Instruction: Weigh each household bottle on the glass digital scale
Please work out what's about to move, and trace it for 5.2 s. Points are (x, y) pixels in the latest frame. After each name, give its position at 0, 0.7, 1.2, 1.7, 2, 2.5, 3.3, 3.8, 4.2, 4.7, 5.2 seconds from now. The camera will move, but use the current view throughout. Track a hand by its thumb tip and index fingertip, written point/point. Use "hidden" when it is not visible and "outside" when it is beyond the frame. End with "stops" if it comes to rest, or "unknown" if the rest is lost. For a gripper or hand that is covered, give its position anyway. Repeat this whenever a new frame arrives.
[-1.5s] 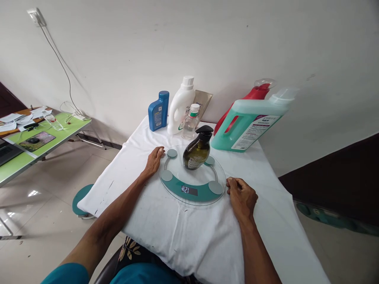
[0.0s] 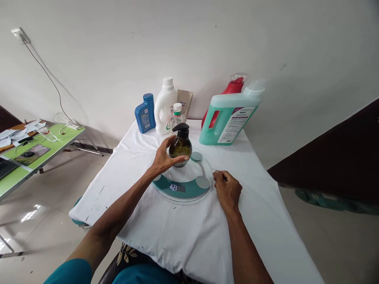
dark green pump bottle: (181, 148) (180, 148) (220, 133) (239, 138) (235, 136) stops
white detergent jug: (165, 105) (165, 105) (165, 105) (165, 105) (165, 105) (165, 105) (165, 105) (163, 107) (161, 109) (144, 108) (175, 125)
left hand: (189, 158)/(177, 136) (188, 156)/(178, 148) (229, 145)/(216, 133) (247, 148)/(234, 138) (244, 146)/(231, 136) (234, 148)/(225, 133) (159, 115)/(153, 111) unknown
right hand: (216, 171)/(214, 177) (218, 170)/(214, 177) (234, 168)/(226, 173) (240, 170)/(231, 173) (236, 169)/(227, 172) (222, 169)/(217, 174) stops

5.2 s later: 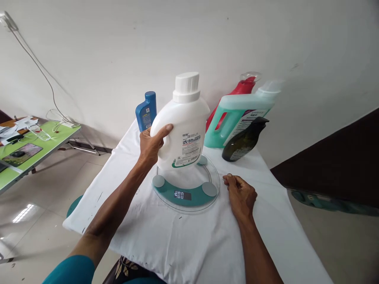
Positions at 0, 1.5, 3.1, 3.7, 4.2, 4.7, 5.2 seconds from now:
white detergent jug: (182, 128) (187, 144) stops
left hand: (171, 123)/(157, 139) (145, 146)/(151, 148) (141, 152)/(149, 156) (141, 152)/(150, 156) (142, 152)/(150, 156) (142, 153)/(150, 155) (154, 146)/(163, 145)
right hand: (228, 174)/(223, 179) (228, 176)/(223, 180) (233, 186)/(228, 188) (233, 186)/(228, 188) (233, 185)/(228, 189) (234, 184)/(228, 189) (239, 182)/(236, 195)

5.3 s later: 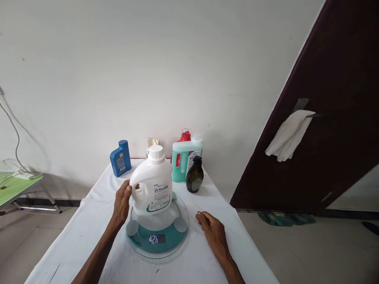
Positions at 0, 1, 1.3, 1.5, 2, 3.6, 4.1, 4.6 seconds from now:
white detergent jug: (152, 185) (165, 166) (199, 164) (214, 173) (212, 179) stops
left hand: (130, 184)/(139, 186) (150, 157)/(137, 173) (183, 153)/(171, 166) (202, 161)/(192, 173) (206, 167)/(197, 178) (160, 166)/(148, 158) (156, 166)/(149, 162) (152, 160)/(147, 155)
right hand: (198, 210)/(202, 225) (218, 205)/(212, 213) (252, 214)/(239, 217) (259, 217)/(246, 220) (256, 216)/(243, 218) unknown

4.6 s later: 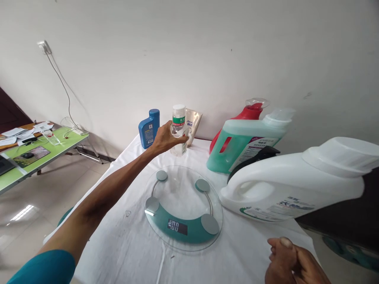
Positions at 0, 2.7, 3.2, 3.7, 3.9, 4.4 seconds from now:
small clear bottle with white cap: (178, 130) (183, 176) stops
left hand: (186, 138)/(180, 130) (144, 166)/(152, 172) (144, 166)/(152, 172) (144, 167)/(152, 172) (148, 170)/(153, 174) (147, 170)/(152, 174)

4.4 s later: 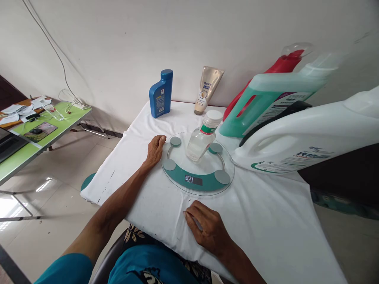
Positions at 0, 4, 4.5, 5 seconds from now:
beige Rejoice tube: (207, 90) (207, 90) (210, 86) (203, 72)
left hand: (163, 136)/(166, 140) (211, 100)/(202, 91) (214, 96)/(206, 88) (211, 87)/(200, 77)

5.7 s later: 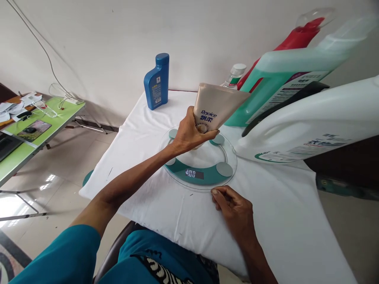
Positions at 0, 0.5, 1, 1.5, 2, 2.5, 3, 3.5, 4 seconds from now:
left hand: (218, 132)/(201, 115) (187, 123)/(182, 115) (161, 127)/(165, 131) stops
right hand: (213, 189)/(213, 197) (211, 191)/(212, 199) (209, 191)/(210, 200) (208, 191)/(210, 201) (208, 192)/(210, 201) (209, 190)/(210, 198) (209, 190)/(210, 198) (215, 187)/(215, 190) (216, 186)/(215, 189)

